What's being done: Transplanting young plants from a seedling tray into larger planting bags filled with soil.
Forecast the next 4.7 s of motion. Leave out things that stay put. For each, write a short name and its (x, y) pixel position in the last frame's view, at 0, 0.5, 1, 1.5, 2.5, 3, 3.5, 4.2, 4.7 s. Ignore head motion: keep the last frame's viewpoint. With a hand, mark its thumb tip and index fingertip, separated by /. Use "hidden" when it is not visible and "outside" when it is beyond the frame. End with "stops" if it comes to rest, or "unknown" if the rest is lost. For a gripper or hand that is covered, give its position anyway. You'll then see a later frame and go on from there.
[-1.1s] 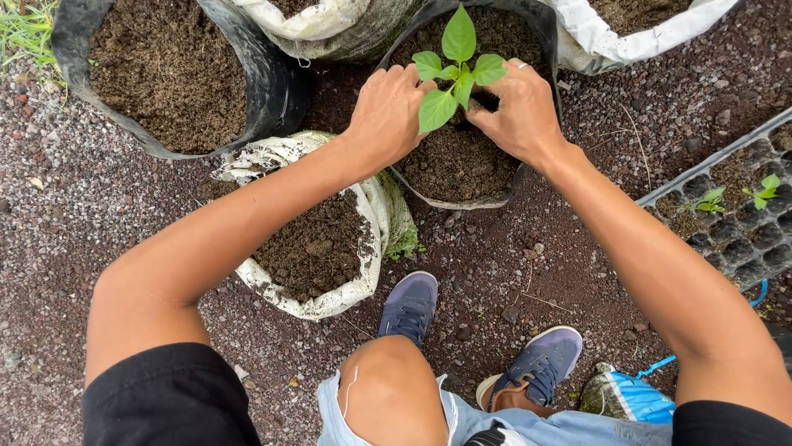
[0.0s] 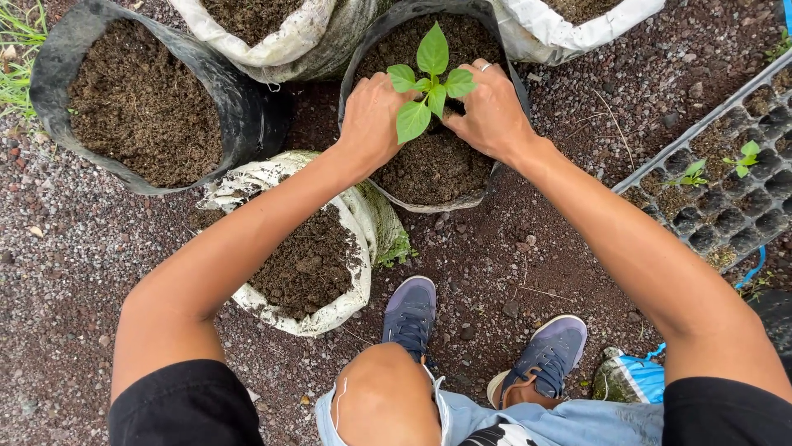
green leafy seedling: (432, 84) (420, 98) (434, 113) (434, 108) (429, 106) (429, 106) (443, 87) (440, 101) (436, 98)
left hand: (395, 129)/(413, 96) (413, 117)/(412, 120) (418, 113)/(412, 109) (409, 127)/(387, 108) (396, 87)/(421, 48) (405, 128)/(400, 94) (416, 105)/(417, 86) (426, 110)/(412, 102) (428, 110)/(416, 95)
right hand: (440, 115)/(445, 102) (442, 117)/(450, 108) (459, 104)/(452, 115) (465, 130)/(475, 102) (475, 93)/(454, 34) (452, 131)/(455, 75) (441, 118)/(458, 89) (462, 94)/(475, 91) (461, 95)/(461, 92)

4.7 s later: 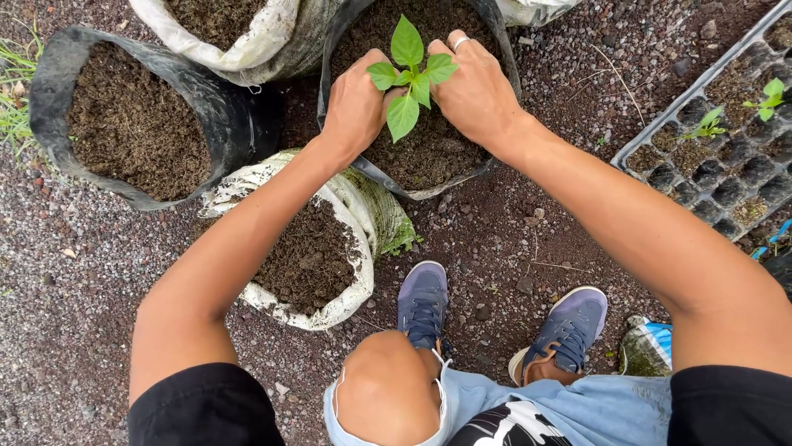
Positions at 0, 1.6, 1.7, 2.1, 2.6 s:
right hand: (441, 71)/(440, 68) (445, 82)/(452, 86) (446, 81)/(452, 85) (449, 85)/(466, 94) (562, 9)/outside

